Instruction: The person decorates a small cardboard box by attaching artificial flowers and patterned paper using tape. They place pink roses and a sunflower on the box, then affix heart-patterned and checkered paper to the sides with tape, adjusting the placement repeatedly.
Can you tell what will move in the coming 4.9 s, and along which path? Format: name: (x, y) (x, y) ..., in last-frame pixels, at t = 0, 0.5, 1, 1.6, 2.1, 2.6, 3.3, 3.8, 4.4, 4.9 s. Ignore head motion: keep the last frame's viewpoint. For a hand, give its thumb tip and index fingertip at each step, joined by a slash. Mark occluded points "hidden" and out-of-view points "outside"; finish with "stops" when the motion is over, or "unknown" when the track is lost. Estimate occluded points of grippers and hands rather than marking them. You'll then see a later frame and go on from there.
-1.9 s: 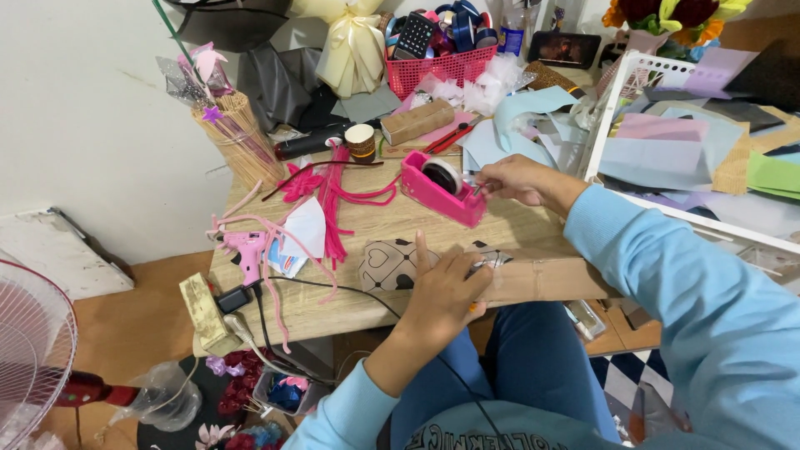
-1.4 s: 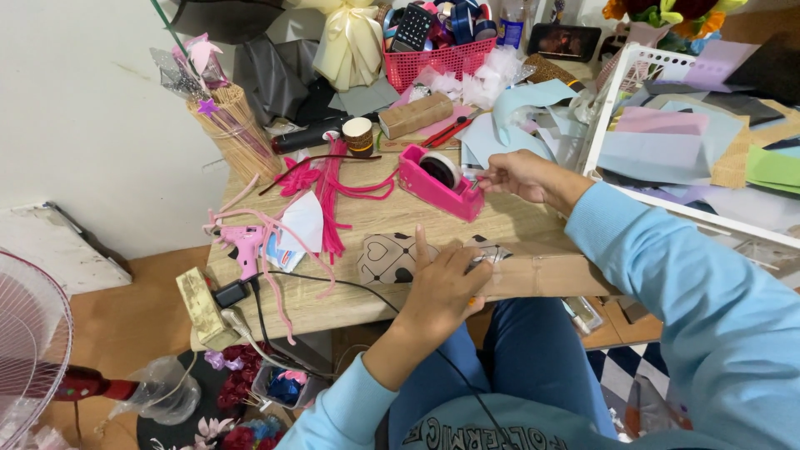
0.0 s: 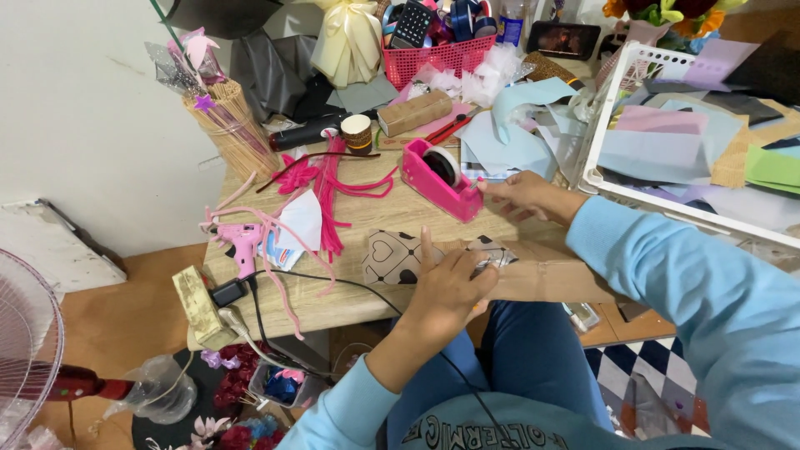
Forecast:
cardboard box with flowers: (542, 278) (543, 275) (542, 275) (548, 278) (591, 275) (596, 275) (597, 277) (597, 276) (608, 274) (599, 276)
heart-patterned paper: (396, 257) (398, 258) (399, 259) (399, 266) (418, 301) (423, 308) (420, 308) stops
left hand: (483, 297)/(493, 270) (484, 298)/(494, 269) (484, 293)/(493, 271) (488, 292)/(495, 271) (505, 303)/(514, 299) (510, 306)/(516, 311) (514, 301)/(515, 301) (504, 295)/(512, 297) (505, 304)/(509, 295) (499, 303)/(506, 300)
right hand: (477, 185)/(499, 197) (483, 189)/(506, 192) (500, 205)/(515, 195) (546, 220)/(544, 237) (531, 301)/(527, 308) (525, 309)/(522, 315) (525, 317)/(523, 320) (522, 326)/(552, 349) (514, 306)/(522, 286) (512, 319)/(510, 286)

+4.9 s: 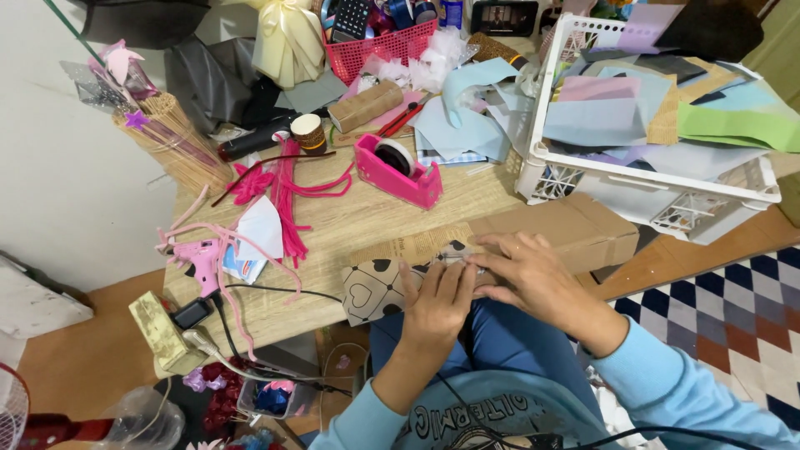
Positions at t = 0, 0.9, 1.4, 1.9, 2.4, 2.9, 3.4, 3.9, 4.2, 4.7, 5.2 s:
cardboard box with flowers: (550, 236) (512, 251) (508, 253) (511, 254) (509, 254) (508, 256) (509, 253) (516, 253) (514, 253) (528, 263) (546, 229)
left hand: (461, 276)/(467, 273) (462, 266)/(471, 273) (464, 268)/(473, 274) (462, 271)/(473, 273) (461, 270)/(472, 274) (461, 270)/(473, 271) (465, 272)/(474, 271) (466, 271)/(473, 276) (465, 279)/(472, 276) (467, 280)/(473, 279) (476, 284)/(472, 276)
right hand: (475, 290)/(469, 258) (413, 161)/(423, 171) (415, 160)/(428, 158) (419, 163)/(419, 168) (432, 162)/(436, 158) (432, 168)/(435, 166) (437, 175)/(447, 186) (433, 175)/(449, 176) (441, 181)/(460, 183) (468, 242)/(454, 232) (443, 254)/(439, 254)

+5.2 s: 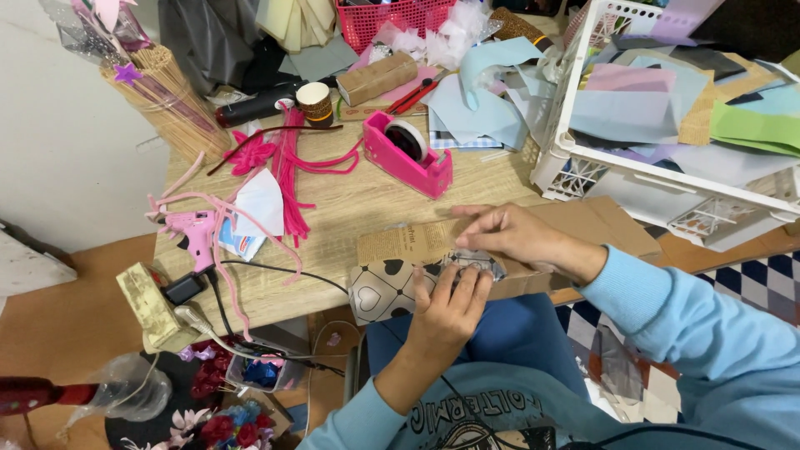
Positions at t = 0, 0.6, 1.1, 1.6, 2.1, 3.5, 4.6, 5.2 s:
cardboard box with flowers: (569, 229) (557, 227) (566, 224) (584, 232) (607, 238) (496, 246) (581, 325) (494, 221)
heart-patterned paper: (392, 288) (391, 287) (395, 286) (394, 286) (389, 259) outside outside outside
left hand: (488, 281)/(484, 273) (486, 280)/(485, 276) (486, 279)/(486, 274) (484, 274)/(485, 271) (466, 263)/(480, 241) (441, 193)/(380, 130) (409, 199)/(362, 127) (368, 188)/(313, 142)
right hand: (456, 248)/(451, 247) (451, 260)/(435, 213) (429, 242)/(424, 210) (487, 252)/(473, 206) (493, 289)/(481, 250) (499, 163)/(514, 102) (502, 260)/(496, 217) (458, 219)/(477, 167)

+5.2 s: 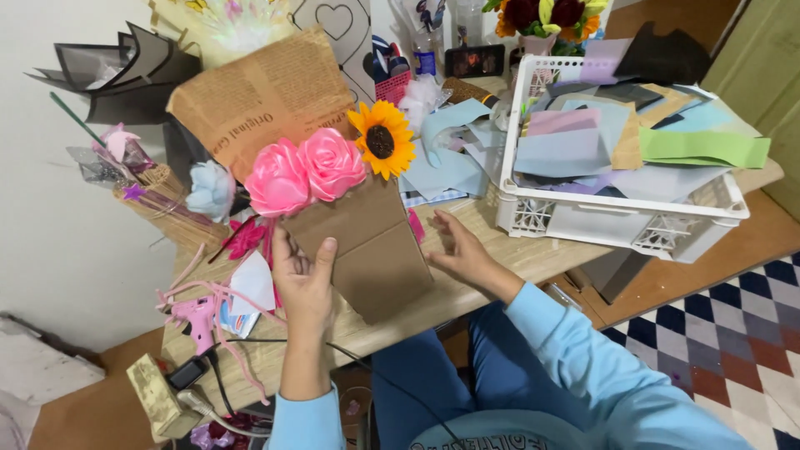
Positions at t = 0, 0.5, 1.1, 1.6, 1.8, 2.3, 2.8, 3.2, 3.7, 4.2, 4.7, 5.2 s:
cardboard box with flowers: (369, 250) (333, 238) (311, 222) (329, 243) (324, 243) (328, 237) (308, 245) stops
heart-patterned paper: (335, 35) (330, 56) (373, 62) (325, 55) (321, 53) (333, 43) (340, 55) stops
pink tape dispenser: (415, 225) (394, 209) hidden hidden hidden hidden hidden hidden hidden hidden hidden hidden
blue checkered paper: (434, 198) (434, 198) (430, 174) (426, 152) (424, 143) (446, 94) (393, 217) (362, 268) (362, 300) (344, 326) (337, 287) (238, 259)
left hand: (331, 243)/(283, 214) (321, 253)/(265, 225) (335, 253)/(285, 220) (324, 245)/(277, 220) (327, 236)/(277, 213) (354, 227)/(282, 202) (338, 259)/(286, 224) (328, 290)/(345, 278) (304, 312)/(316, 292) (311, 326)/(332, 304) (382, 324)/(365, 309) (290, 264)/(270, 258)
right hand: (422, 258)/(433, 212) (389, 223)/(394, 200) (411, 192)/(415, 195) (412, 173)/(417, 178) (414, 130)/(418, 130) (452, 127)/(458, 113) (373, 273)/(371, 270) (376, 374)/(361, 345) (406, 312)/(401, 300) (367, 334)/(369, 332) (380, 301)/(382, 297) (401, 204)/(417, 163)

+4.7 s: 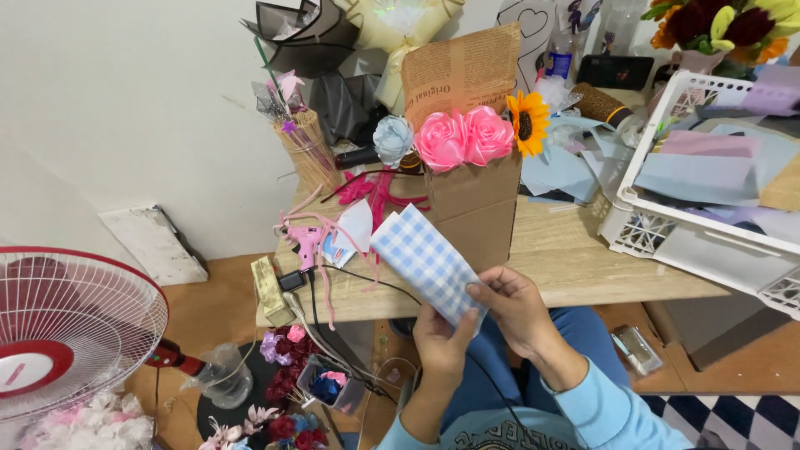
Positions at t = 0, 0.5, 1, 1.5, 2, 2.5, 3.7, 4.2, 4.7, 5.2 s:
cardboard box with flowers: (475, 215) (475, 215) (476, 209) (479, 210) (486, 216) (490, 224) (476, 200) (526, 235) (561, 255) (567, 206)
heart-patterned paper: (531, 31) (531, 31) (528, 17) (534, 18) (539, 22) (541, 24) hidden (616, 37) (585, 84) (454, 288)
blue checkered paper: (428, 265) (349, 214) (358, 141) (368, 100) (378, 91) (369, 97) (453, 84) (370, 112) (396, 126) (434, 229)
left hand: (472, 310)/(458, 291) (399, 229)/(381, 220) (423, 165)/(409, 153) (432, 157)/(425, 141) (421, 172)/(412, 151) (415, 174)/(413, 158) (460, 192)/(428, 150) (474, 224)/(432, 182) (490, 242)/(464, 199) (489, 386)/(493, 387)
right hand: (472, 288)/(476, 285) (518, 201)/(546, 163) (491, 186)/(485, 149) (491, 190)/(486, 154) (492, 188)/(485, 146) (487, 192)/(482, 156) (538, 220)/(534, 202) (552, 267)/(531, 194) (545, 269)/(528, 228) (515, 298)/(473, 246)

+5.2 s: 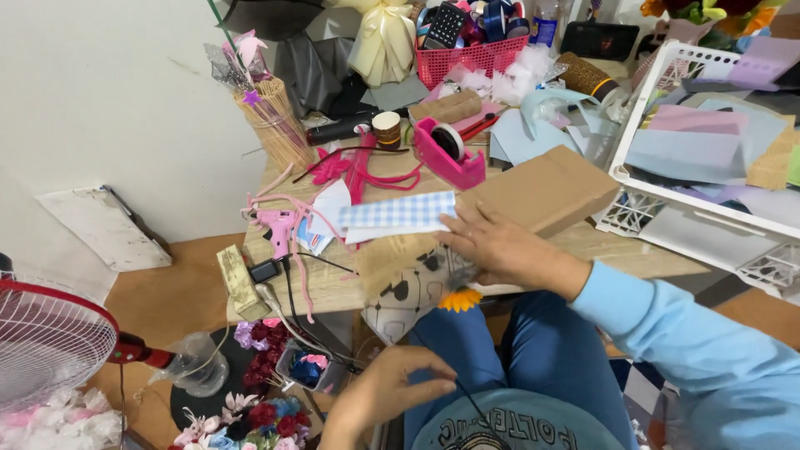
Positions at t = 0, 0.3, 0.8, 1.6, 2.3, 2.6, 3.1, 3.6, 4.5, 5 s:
cardboard box with flowers: (531, 202) (512, 214) (514, 208) (507, 208) (496, 220) (496, 222) (499, 220) (497, 216) (498, 218) (526, 200)
heart-patterned paper: (410, 294) (445, 281) (426, 305) (423, 304) (433, 299) (437, 300) stops
blue checkered paper: (398, 215) (392, 227) (393, 234) (393, 235) (397, 237) stops
left hand: (452, 381)/(457, 380) (428, 290)/(435, 296) (433, 242)/(436, 235) (431, 243)/(432, 238) (432, 244)/(434, 241) stops
right hand: (481, 285)/(438, 233) (480, 284)/(435, 245) (469, 256)/(450, 215) (455, 246)/(445, 240) (459, 151)/(474, 153) (460, 148)/(470, 150) (454, 151)/(462, 151) (462, 160)/(468, 163) (468, 165)/(474, 164) (455, 207)/(455, 214)

